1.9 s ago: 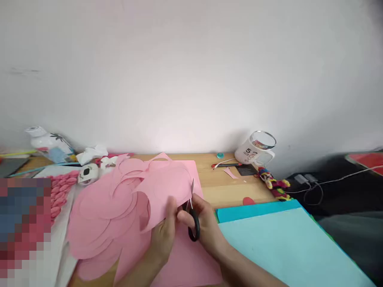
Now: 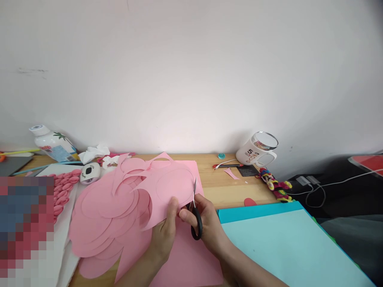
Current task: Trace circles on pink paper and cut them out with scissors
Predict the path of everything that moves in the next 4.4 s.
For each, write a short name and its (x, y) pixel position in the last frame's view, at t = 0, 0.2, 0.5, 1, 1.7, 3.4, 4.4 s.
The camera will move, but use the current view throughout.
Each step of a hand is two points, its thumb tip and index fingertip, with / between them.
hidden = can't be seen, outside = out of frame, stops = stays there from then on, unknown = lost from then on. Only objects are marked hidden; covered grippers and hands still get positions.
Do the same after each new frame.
left hand: (173, 197)/(177, 198) (173, 197)/(176, 197) (177, 196)/(183, 213) (175, 196)/(181, 217) (177, 200)/(175, 195) (177, 199)/(176, 200) (181, 200)/(172, 186)

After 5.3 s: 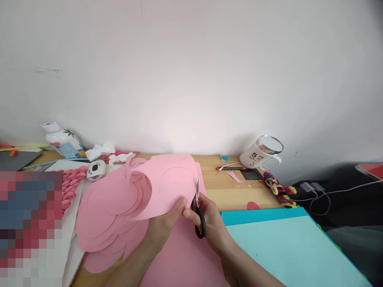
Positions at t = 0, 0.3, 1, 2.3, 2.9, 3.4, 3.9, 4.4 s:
right hand: (181, 213)/(192, 209) (181, 216)/(189, 206) (180, 216)/(192, 209) (180, 215)/(188, 194) (180, 215)/(187, 206) (182, 211)/(187, 209) (179, 217)/(187, 196) (179, 220)/(186, 201)

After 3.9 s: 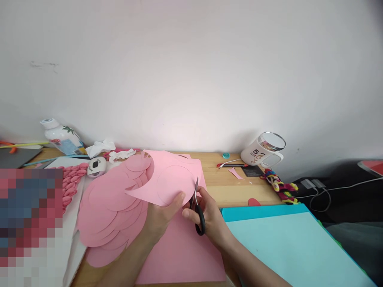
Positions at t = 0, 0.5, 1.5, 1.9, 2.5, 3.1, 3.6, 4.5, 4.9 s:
right hand: (180, 214)/(187, 193) (180, 217)/(187, 197) (179, 214)/(188, 202) (179, 213)/(188, 203) (180, 213)/(187, 203) (180, 214)/(186, 198) (180, 214)/(190, 200) (179, 212)/(187, 200) (179, 211)/(186, 199)

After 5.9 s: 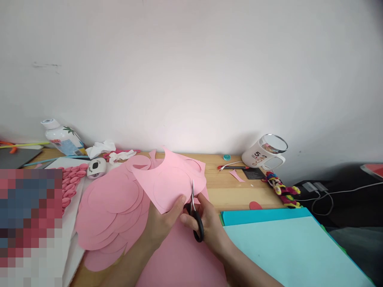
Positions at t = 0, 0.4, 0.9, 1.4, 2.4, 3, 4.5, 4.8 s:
pink paper sheet with traced circles and cutouts: (172, 179) (175, 178) (176, 178) (177, 177) (177, 175) (178, 174) (185, 176) (183, 175)
left hand: (185, 195)/(184, 190) (186, 197)/(186, 201) (185, 195)/(182, 182) (182, 194)/(182, 185) (182, 193)/(184, 199) (180, 192)/(180, 187) stops
right hand: (178, 220)/(188, 202) (180, 220)/(185, 199) (181, 213)/(184, 201) (180, 215)/(187, 210) (179, 214)/(186, 208) (180, 214)/(186, 208) (182, 217)/(188, 210) (183, 218)/(184, 215)

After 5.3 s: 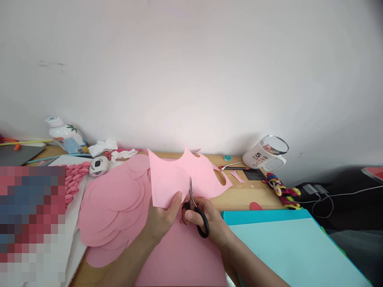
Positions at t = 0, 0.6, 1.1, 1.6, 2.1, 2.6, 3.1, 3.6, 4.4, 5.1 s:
left hand: (184, 192)/(185, 198) (183, 194)/(181, 186) (184, 195)/(184, 195) (184, 196)/(184, 191) (184, 196)/(186, 192) (183, 196)/(185, 196) (182, 195)/(182, 195) (181, 194)/(180, 200) (182, 191)/(182, 187) (181, 190)/(183, 187)

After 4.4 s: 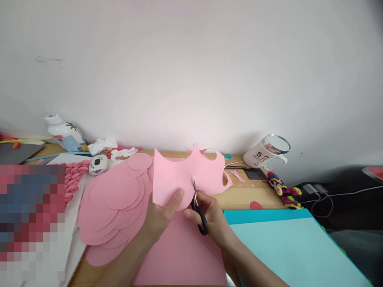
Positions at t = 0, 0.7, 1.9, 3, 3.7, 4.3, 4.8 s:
left hand: (183, 190)/(183, 186) (182, 189)/(183, 186) (179, 189)/(178, 184) (184, 191)/(180, 176) (182, 190)/(181, 184) (180, 189)/(180, 188) (181, 191)/(177, 189)

